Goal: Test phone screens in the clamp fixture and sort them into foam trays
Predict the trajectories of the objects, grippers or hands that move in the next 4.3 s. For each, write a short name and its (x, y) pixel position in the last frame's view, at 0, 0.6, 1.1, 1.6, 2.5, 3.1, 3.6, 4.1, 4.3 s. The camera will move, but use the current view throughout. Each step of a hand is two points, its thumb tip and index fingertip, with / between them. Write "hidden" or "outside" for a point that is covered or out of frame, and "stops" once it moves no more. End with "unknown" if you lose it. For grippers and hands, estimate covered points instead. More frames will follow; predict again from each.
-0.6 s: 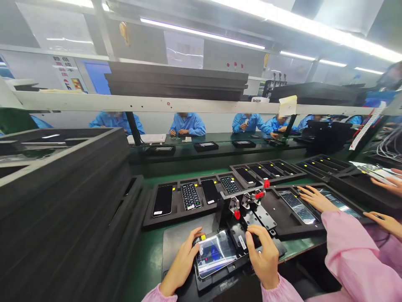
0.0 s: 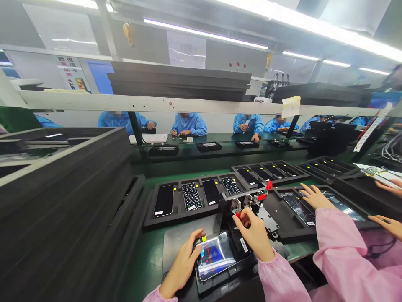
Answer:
smartphone with yellow sticker: (218, 254) (217, 256) (222, 254) (228, 252) stops
black foam tray: (314, 211) (314, 211) (314, 211) (314, 211) (314, 211) (314, 211) (203, 194) (200, 191) (201, 191)
black sliding fixture cradle: (222, 266) (222, 269) (233, 264) (239, 263) (238, 263) stops
red toggle clamp lever: (239, 216) (238, 214) (241, 189) stops
red toggle clamp lever: (262, 197) (262, 197) (261, 195) (262, 214) (252, 212) stops
left hand: (200, 243)/(203, 231) (202, 299)/(199, 238) (216, 296)/(213, 239) (222, 287)/(219, 238) (222, 290)/(213, 232) (207, 239)/(204, 221) (186, 216)/(187, 211) (187, 212)/(186, 204) (198, 214)/(197, 199)
right hand: (235, 217)/(242, 222) (235, 216)/(242, 221) (259, 204)/(264, 195) (265, 222)/(263, 209) (262, 227)/(262, 218) (264, 226)/(264, 219) (268, 225)/(266, 218) unknown

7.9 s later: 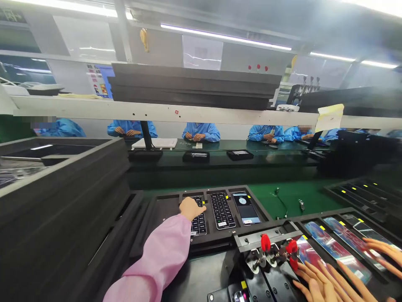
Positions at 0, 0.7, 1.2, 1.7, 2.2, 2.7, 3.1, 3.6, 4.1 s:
smartphone with yellow sticker: (241, 294) (241, 294) (241, 294) (241, 294) outside outside outside outside outside
black sliding fixture cradle: (235, 295) (235, 295) (235, 295) (235, 295) outside outside outside outside outside
red toggle clamp lever: (294, 264) (294, 264) (294, 264) (294, 262) (328, 268) stops
left hand: (201, 205)/(195, 204) (197, 207)/(192, 208) (194, 203)/(191, 200) (204, 224)/(193, 212) outside/(249, 282) outside outside outside outside

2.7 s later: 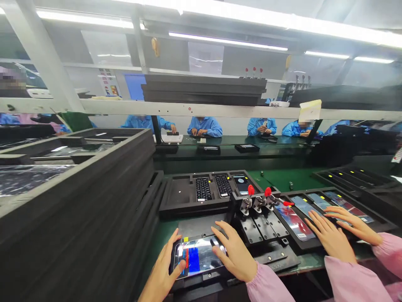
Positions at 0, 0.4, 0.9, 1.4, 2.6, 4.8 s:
smartphone with yellow sticker: (200, 257) (195, 259) (196, 259) (193, 260) (181, 193) hidden
smartphone with yellow sticker: (203, 189) (203, 189) (203, 189) (203, 189) (203, 189) (224, 130)
black sliding fixture cradle: (202, 269) (194, 272) (185, 270) (185, 270) (185, 270) hidden
left hand: (182, 258)/(176, 231) (159, 248)/(165, 234) (161, 249)/(169, 238) (159, 251)/(167, 238) (158, 250)/(167, 238) (178, 54)/(174, 57)
right hand: (216, 250)/(212, 232) (220, 241)/(214, 232) (218, 249)/(204, 230) (193, 286)/(181, 236) (182, 179)/(194, 171) (230, 125)/(236, 126)

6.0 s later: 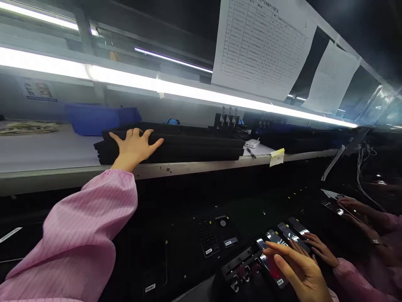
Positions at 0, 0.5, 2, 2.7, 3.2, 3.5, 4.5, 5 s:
smartphone with yellow sticker: (209, 237) (209, 237) (209, 236) (207, 236) (204, 229) outside outside outside
left hand: (162, 139)/(152, 131) (187, 170)/(180, 157) (209, 243)/(208, 234) (203, 239)/(220, 235) (200, 237)/(211, 221) outside/(192, 294) outside outside
right hand: (273, 256)/(265, 242) (285, 269)/(283, 268) (225, 229)/(223, 208) (232, 220)/(233, 206) (263, 212)/(263, 202) outside/(298, 295) outside outside

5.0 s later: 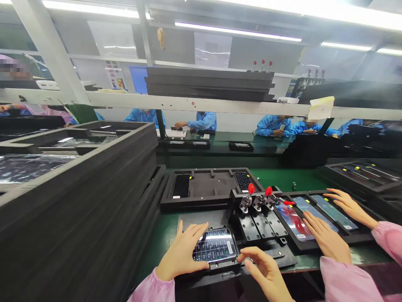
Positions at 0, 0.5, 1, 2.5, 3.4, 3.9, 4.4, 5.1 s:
smartphone with yellow sticker: (212, 247) (213, 247) (214, 246) (223, 246) (223, 246) (225, 245) (224, 246) (228, 243)
black sliding fixture cradle: (213, 258) (215, 258) (216, 258) (226, 259) (227, 257) stops
red toggle clamp lever: (251, 189) (251, 189) (251, 189) (251, 189) (251, 189) (251, 188) (247, 213) (246, 213)
left hand: (207, 269)/(210, 224) (195, 242)/(195, 226) (199, 237)/(202, 243) (204, 237)/(202, 244) (203, 239)/(202, 247) (208, 235)/(207, 242) (210, 231)/(209, 236) (207, 235)/(211, 222)
right hand: (247, 261)/(241, 254) (244, 271)/(240, 262) (255, 260)/(250, 254) (249, 229)/(242, 219) (254, 219)/(242, 210) (249, 193)/(246, 182) (251, 229)/(245, 215) unknown

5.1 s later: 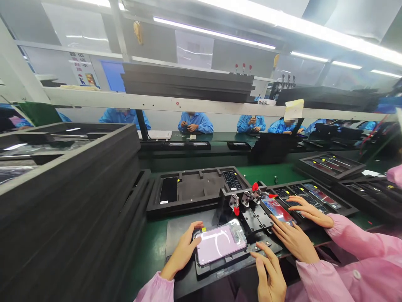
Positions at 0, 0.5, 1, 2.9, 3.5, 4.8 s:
smartphone with yellow sticker: (232, 180) (232, 180) (232, 180) (224, 162) (192, 185) (195, 183)
left hand: (199, 238)/(202, 224) (202, 247)/(204, 226) (198, 234)/(202, 223) (225, 161)/(223, 160) (193, 182)/(191, 181) (181, 211)/(172, 194)

